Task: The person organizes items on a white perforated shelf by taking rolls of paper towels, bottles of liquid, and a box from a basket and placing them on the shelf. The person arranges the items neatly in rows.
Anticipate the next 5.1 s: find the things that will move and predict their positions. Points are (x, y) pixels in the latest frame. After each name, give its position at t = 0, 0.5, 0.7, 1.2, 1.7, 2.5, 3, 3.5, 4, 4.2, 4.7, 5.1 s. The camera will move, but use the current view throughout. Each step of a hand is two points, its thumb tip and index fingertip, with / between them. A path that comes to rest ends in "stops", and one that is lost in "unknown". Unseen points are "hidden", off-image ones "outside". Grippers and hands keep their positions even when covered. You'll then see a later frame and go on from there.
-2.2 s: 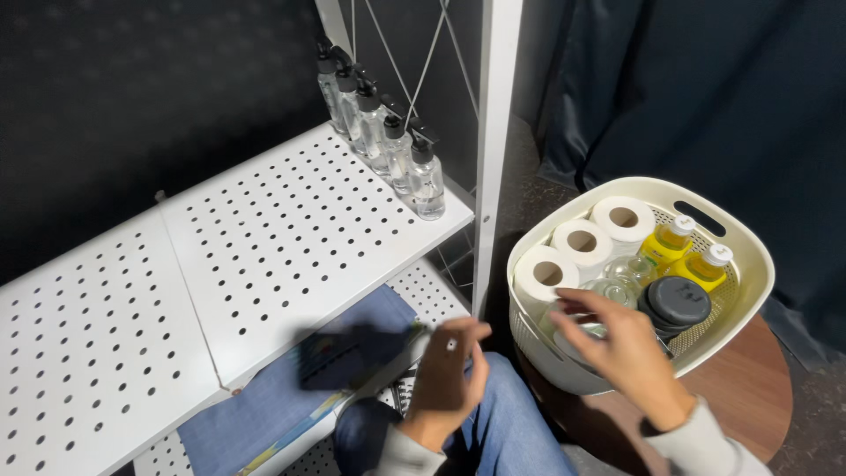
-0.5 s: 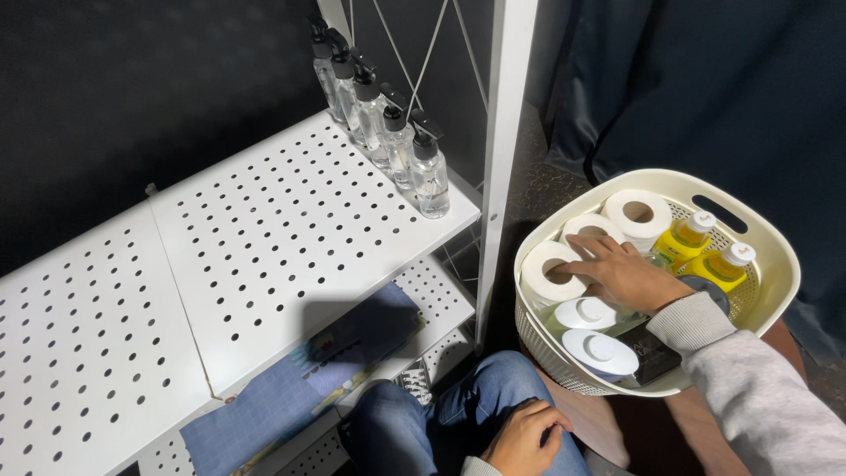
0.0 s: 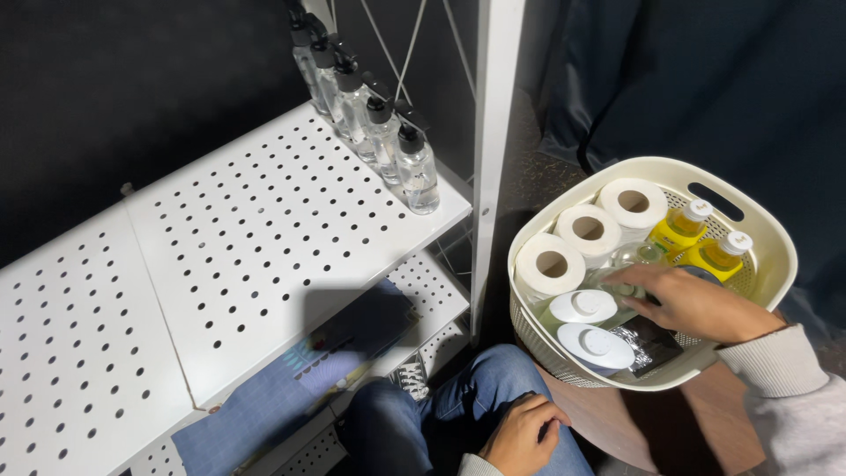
white toilet paper roll: (547, 270) (547, 270) (547, 270) (547, 270) (547, 270) (547, 270) (546, 255) (567, 311) outside outside outside outside
left hand: (553, 423)/(565, 423) (554, 423)/(564, 426) (553, 423)/(565, 426) (553, 423)/(564, 426) (553, 421)/(565, 424) (553, 421)/(568, 423) (550, 419)/(565, 425) (484, 429)/(488, 413) outside/(269, 466) outside outside outside
right hand: (626, 309)/(599, 282) (644, 351)/(646, 323) (643, 347)/(644, 324) (716, 275)/(729, 253) (654, 295)/(693, 269) (619, 279)/(562, 253) (582, 266)/(562, 248) (613, 353)/(594, 324) outside/(389, 400) outside/(187, 381) outside outside

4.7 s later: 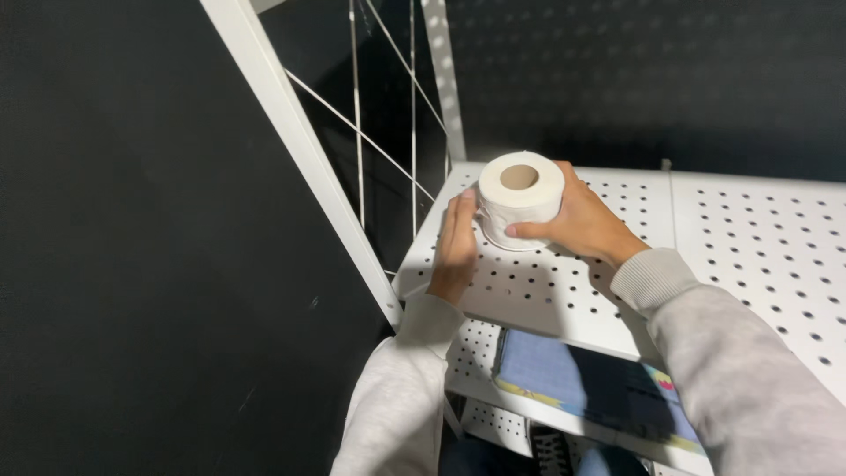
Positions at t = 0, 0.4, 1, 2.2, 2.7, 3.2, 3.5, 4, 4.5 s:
white toilet paper roll: (520, 198) (472, 168) (462, 159) (464, 154) (467, 160) stops
left hand: (479, 199)/(486, 196) (466, 211)/(449, 185) (458, 207)/(436, 178) (446, 209)/(433, 176) (439, 200)/(441, 185) (599, 312)/(610, 296) outside outside outside
right hand: (503, 233)/(539, 163) (483, 202)/(509, 158) (483, 194)/(497, 164) (486, 195)/(497, 157) (506, 197)/(511, 179) (604, 475)/(585, 399) outside outside outside

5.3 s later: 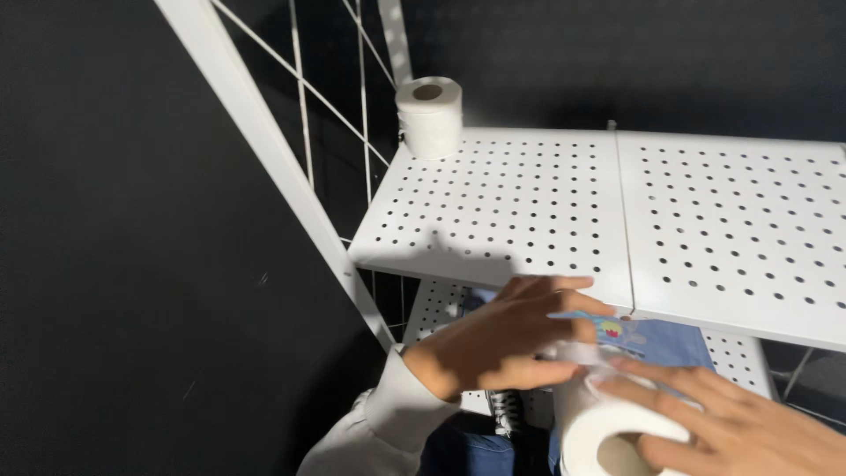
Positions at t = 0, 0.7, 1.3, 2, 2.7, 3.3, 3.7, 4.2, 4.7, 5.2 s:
white toilet paper roll: (616, 426) (449, 210) (404, 151) (404, 154) (410, 165) stops
white toilet paper roll: hidden hidden hidden hidden hidden outside outside outside (744, 460) (437, 274)
left hand: (574, 375)/(586, 354) (456, 235)/(415, 186) (420, 168)/(373, 146) (410, 188)/(361, 162) (496, 285)/(491, 260) outside outside outside (700, 460)/(692, 388) (415, 283)/(400, 245)
right hand: outside/(655, 453) (449, 249)/(467, 156) (425, 192)/(441, 162) (433, 199)/(451, 160) (516, 351)/(511, 307) outside outside outside outside (424, 327)/(481, 225)

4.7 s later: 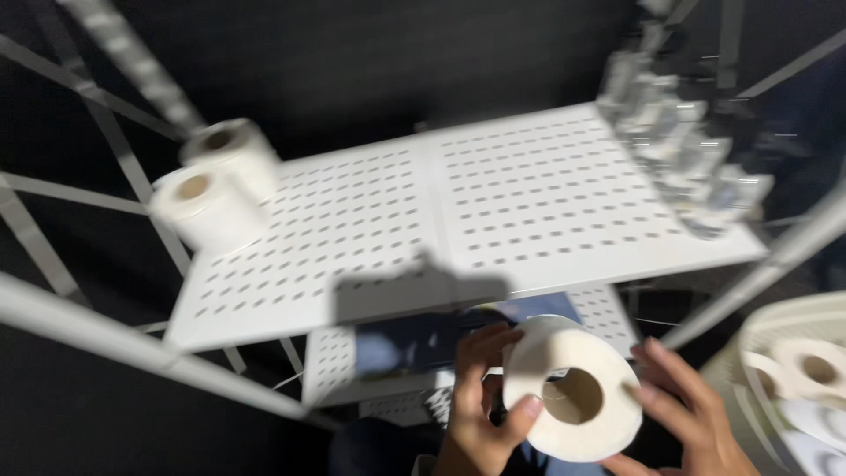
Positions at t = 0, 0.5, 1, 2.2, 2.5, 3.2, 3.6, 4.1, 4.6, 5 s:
white toilet paper roll: (568, 386) (239, 326) (189, 278) (182, 273) stops
white toilet paper roll: (759, 379) (759, 379) (759, 379) (759, 379) (759, 379) (744, 398) (750, 387) (786, 400) (493, 336) (263, 172)
left hand: (534, 402)/(519, 339) (191, 346)/(205, 301) (225, 292)/(184, 267) (414, 354)/(417, 335) (615, 432)/(622, 421) outside outside (673, 457)/(673, 389) (498, 403)/(421, 319) (273, 226)/(171, 124)
right hand: (601, 454)/(643, 386) (264, 375)/(280, 254) (236, 311)/(258, 214) (394, 433)/(377, 383) outside/(647, 470) (721, 430)/(762, 420) (744, 417)/(769, 407) outside/(821, 439) (540, 419)/(536, 275) (271, 242)/(273, 111)

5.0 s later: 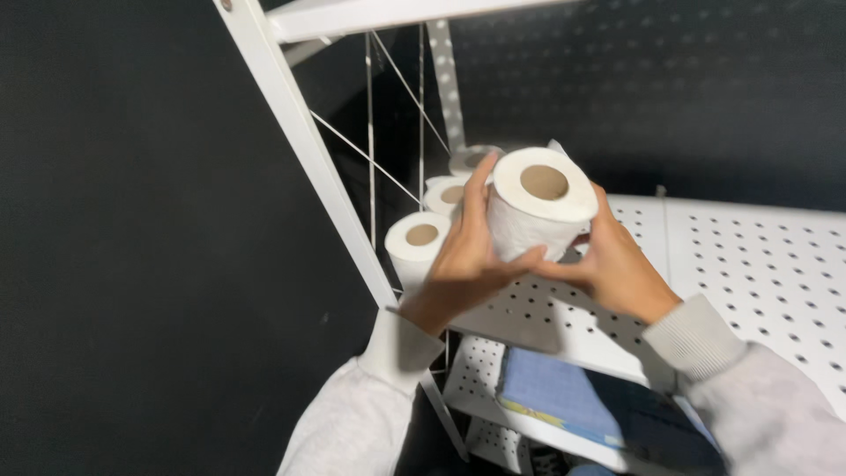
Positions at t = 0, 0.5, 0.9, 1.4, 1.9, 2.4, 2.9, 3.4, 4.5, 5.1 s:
white toilet paper roll: (539, 205) (475, 122) (472, 128) (464, 126) (496, 131) stops
white toilet paper roll: hidden hidden hidden hidden hidden hidden outside outside outside (622, 438)
left hand: (547, 253)/(491, 154) (480, 146)/(462, 107) (484, 145)/(465, 106) (472, 147)/(452, 102) (539, 243)/(549, 201) outside outside outside outside (590, 453)/(568, 365)
right hand: (523, 260)/(559, 159) (460, 157)/(500, 114) (465, 160)/(496, 118) (460, 159)/(489, 116) (582, 246)/(578, 210) outside outside outside outside outside/(729, 390)

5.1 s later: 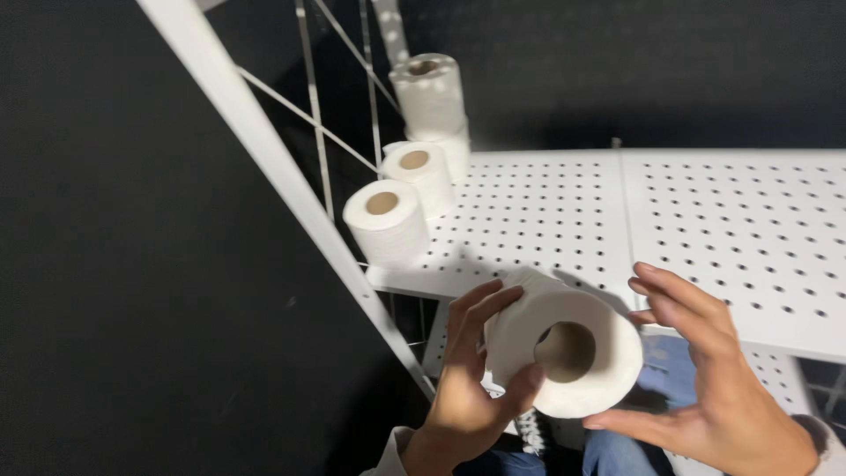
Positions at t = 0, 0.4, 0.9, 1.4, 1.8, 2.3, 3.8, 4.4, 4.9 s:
white toilet paper roll: (562, 344) (504, 244) (426, 109) (413, 127) (411, 130) (408, 139) stops
left hand: (539, 368)/(517, 295) (462, 232)/(424, 193) (430, 72)/(373, 73) (434, 134)/(396, 109) (439, 143)/(386, 91) (455, 188)/(447, 133) outside outside outside
right hand: (598, 430)/(654, 294) (479, 312)/(506, 216) (424, 132)/(459, 75) (421, 153)/(446, 105) (426, 173)/(453, 113) (492, 235)/(502, 176) outside outside outside

